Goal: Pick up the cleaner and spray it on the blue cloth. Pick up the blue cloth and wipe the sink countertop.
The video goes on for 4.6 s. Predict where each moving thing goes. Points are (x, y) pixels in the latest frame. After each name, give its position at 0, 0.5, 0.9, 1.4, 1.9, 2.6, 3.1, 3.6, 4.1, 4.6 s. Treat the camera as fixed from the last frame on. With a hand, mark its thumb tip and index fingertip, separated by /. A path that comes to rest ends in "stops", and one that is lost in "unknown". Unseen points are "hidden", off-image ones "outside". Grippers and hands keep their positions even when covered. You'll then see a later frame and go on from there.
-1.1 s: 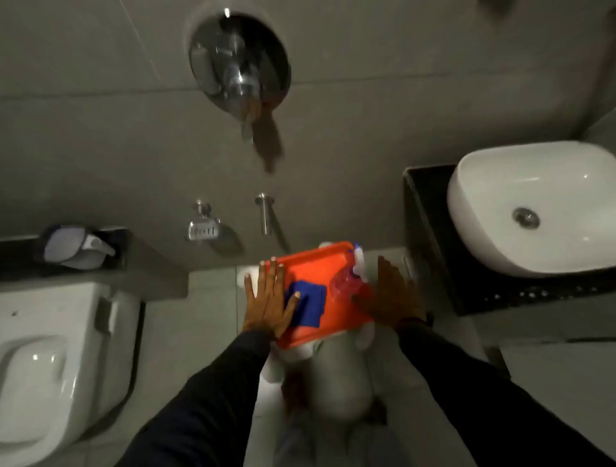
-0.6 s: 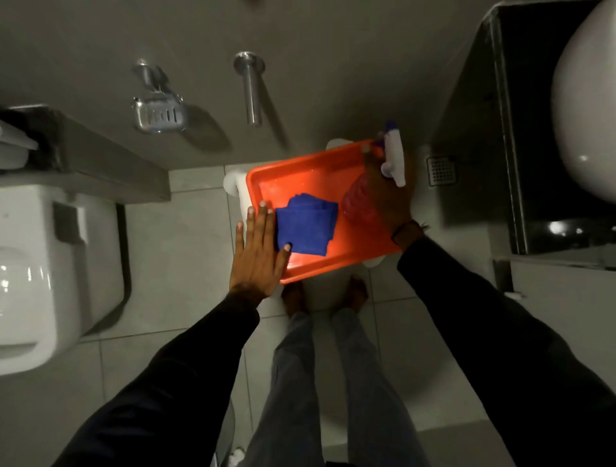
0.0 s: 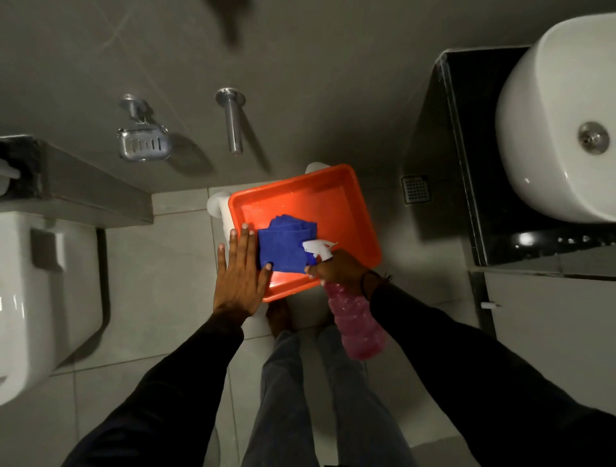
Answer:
pink spray bottle: (346, 306) (346, 292) (344, 213) (350, 217) stops
blue cloth: (287, 245) (287, 245) (287, 245) (287, 245) (291, 249) (444, 291) (530, 257) (535, 247) (594, 246) outside
left hand: (270, 266)/(250, 234) (272, 265)/(250, 233) (272, 265)/(251, 232) (286, 250)/(279, 216) (281, 246)/(276, 232) (433, 289)/(422, 273) (514, 252)/(512, 240) (567, 170)/(553, 142) (594, 185)/(590, 145) (598, 182)/(587, 138)
right hand: (308, 273)/(310, 263) (313, 253)/(316, 229) (346, 198)/(349, 207) (311, 258)/(333, 252) (296, 256)/(300, 251) (463, 293)/(484, 307) (556, 260)/(557, 259) (523, 281)/(518, 240) (605, 268)/(599, 228) outside

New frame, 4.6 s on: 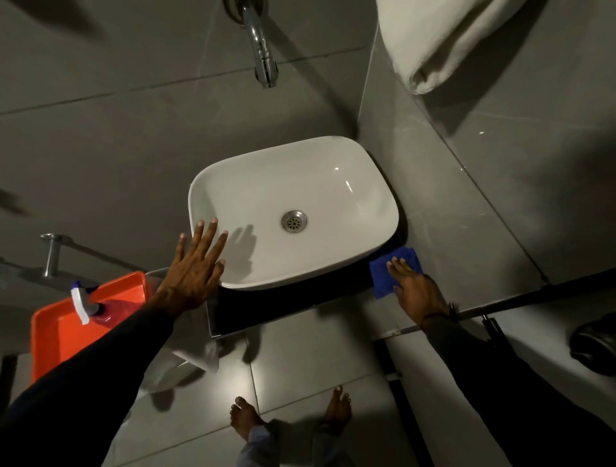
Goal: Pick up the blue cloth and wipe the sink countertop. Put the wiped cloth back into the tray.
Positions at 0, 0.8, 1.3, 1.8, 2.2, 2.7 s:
blue cloth: (395, 272) (249, 314) (219, 323) (202, 353) (94, 378) (66, 342)
left hand: (220, 261)/(221, 231) (210, 266)/(204, 234) (216, 333)/(200, 324) (190, 358)/(193, 353) (81, 385)/(87, 381) (57, 340)/(59, 333)
right hand: (401, 285)/(393, 259) (243, 338)/(231, 310) (236, 320)/(242, 298) (210, 334)/(215, 331) (108, 365)/(117, 362) (78, 346)/(88, 345)

